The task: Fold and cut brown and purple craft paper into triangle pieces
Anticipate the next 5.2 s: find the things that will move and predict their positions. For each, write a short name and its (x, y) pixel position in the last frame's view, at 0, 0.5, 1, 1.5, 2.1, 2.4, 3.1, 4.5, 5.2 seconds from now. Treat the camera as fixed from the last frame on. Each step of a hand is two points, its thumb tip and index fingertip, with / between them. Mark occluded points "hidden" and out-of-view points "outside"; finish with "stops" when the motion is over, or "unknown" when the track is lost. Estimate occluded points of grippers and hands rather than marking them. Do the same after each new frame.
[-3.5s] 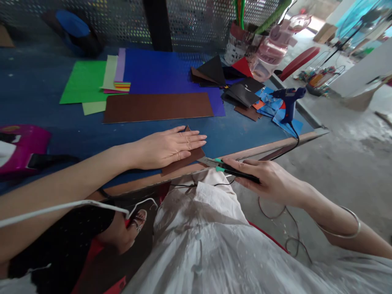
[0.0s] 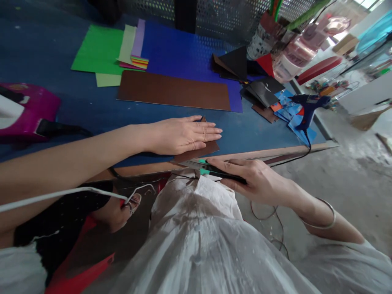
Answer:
green and black utility knife: (213, 171) (240, 136) (262, 107) stops
brown paper triangle: (198, 151) (198, 151) (196, 147) (193, 145) (201, 150) (199, 145) (196, 139) (196, 134) (180, 111)
left hand: (205, 145)/(221, 139) (205, 145)/(221, 140) (206, 144)/(218, 117) (203, 143)/(202, 105) (203, 165)/(209, 122) (199, 158)/(207, 122) (195, 148)/(206, 118) (194, 144)/(204, 111) (159, 53)/(178, 70)

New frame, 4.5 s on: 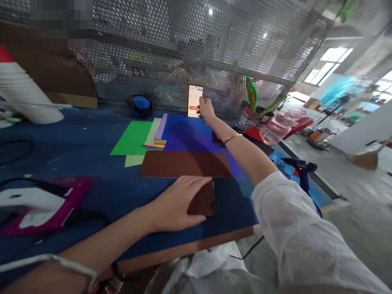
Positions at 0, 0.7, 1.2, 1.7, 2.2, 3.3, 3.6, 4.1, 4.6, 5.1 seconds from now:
brown paper triangle: (204, 204) (193, 192) (203, 165) (245, 118) (247, 119) (258, 147) stops
small brown paper offcut: hidden (173, 159) (163, 155) (167, 158) (168, 159) (172, 163) (179, 174) (269, 146) (271, 150) (271, 150)
long brown paper strip: (185, 164) (185, 164) (185, 164) (185, 164) (185, 164) (185, 164) (185, 164) (185, 164) (195, 164) (190, 166)
left hand: (202, 217)/(210, 180) (178, 148)/(190, 154) (165, 140)/(181, 144) (167, 141)/(187, 147) (169, 141)/(190, 150) (177, 147)/(192, 157) (188, 163)/(199, 164) (185, 161)/(178, 150) (184, 170)/(176, 147) (191, 169)/(186, 148)

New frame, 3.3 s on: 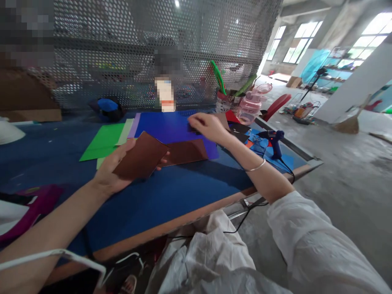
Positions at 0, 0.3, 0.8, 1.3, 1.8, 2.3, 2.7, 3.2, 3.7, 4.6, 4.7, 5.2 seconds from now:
small brown paper offcut: (142, 157) (151, 166) (243, 125) (245, 129) stops
long brown paper strip: (178, 153) (178, 153) (178, 153) (169, 155) (158, 157) (152, 172) (160, 182) (162, 182) (162, 171) stops
left hand: (139, 139)/(159, 146) (145, 150)/(167, 152) (155, 152)/(150, 145) (161, 163)/(151, 143) (164, 160)/(157, 141) (167, 181)/(181, 162) (172, 191)/(193, 178) (182, 210)/(193, 203) (181, 192)/(188, 175) (189, 209)/(195, 191) (188, 209)/(195, 191) (185, 213)/(194, 195)
right hand: (189, 121)/(187, 124) (159, 157)/(166, 158) (247, 111)/(253, 101) (189, 152)/(189, 136) (191, 145)/(189, 144) (188, 156)/(183, 152) (216, 200)/(193, 191) (211, 203)/(197, 206) (204, 185)/(200, 174) (211, 201)/(203, 195) (212, 202)/(203, 196) (217, 201)/(201, 195)

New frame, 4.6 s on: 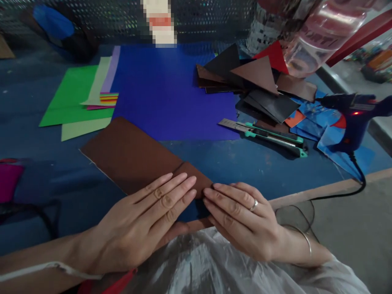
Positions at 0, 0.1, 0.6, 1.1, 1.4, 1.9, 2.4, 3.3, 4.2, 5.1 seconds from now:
right hand: (216, 216)/(204, 205) (217, 218)/(205, 204) (225, 225)/(202, 203) (223, 224)/(202, 203) (222, 222)/(202, 203) (242, 204)/(231, 197) (228, 210)/(220, 196) (220, 214)/(211, 200) (225, 211)/(218, 189) (224, 214)/(212, 192)

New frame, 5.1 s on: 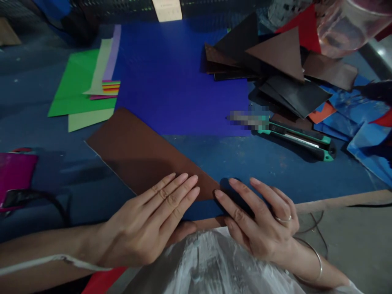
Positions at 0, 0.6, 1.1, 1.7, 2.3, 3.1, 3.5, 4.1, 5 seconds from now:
long brown paper strip: (148, 160) (147, 161) (145, 165) (147, 164) (147, 166) (140, 174) (153, 163) (153, 164) (65, 16)
left hand: (189, 216)/(197, 191) (188, 222)/(192, 197) (176, 241)/(164, 203) (174, 235)/(157, 210) (168, 238)/(159, 204) (141, 243)/(146, 221) (86, 204)/(108, 190) (112, 135)/(94, 121) unknown
right hand: (228, 218)/(216, 192) (230, 214)/(216, 191) (237, 209)/(223, 192) (164, 233)/(164, 204) (242, 214)/(228, 198) (191, 183)/(189, 155) (184, 181)/(180, 158) (179, 185)/(162, 156) (155, 126)/(179, 105)

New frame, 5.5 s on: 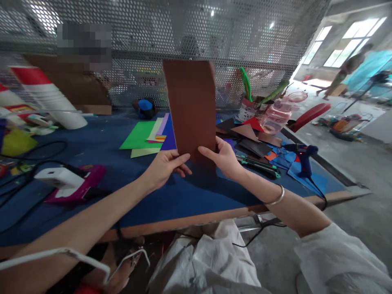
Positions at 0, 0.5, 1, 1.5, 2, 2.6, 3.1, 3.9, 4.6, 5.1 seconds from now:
long brown paper strip: (192, 113) (194, 97) (202, 191) (193, 137) (191, 139) (191, 139) (190, 139) (189, 144) (189, 140) (189, 145)
left hand: (196, 156)/(190, 159) (186, 147)/(184, 147) (183, 162)/(187, 164) (189, 162)/(189, 159) (189, 159)/(183, 150) (188, 159)/(182, 148) (187, 160)/(179, 142) (185, 163)/(196, 166) stops
right hand: (197, 147)/(200, 140) (197, 148)/(197, 146) (205, 160)/(201, 162) (204, 163)/(203, 162) (202, 157)/(205, 153) (201, 156)/(206, 154) (200, 157)/(206, 154) (199, 157)/(206, 155) (203, 155)/(204, 154) (203, 156)/(205, 153)

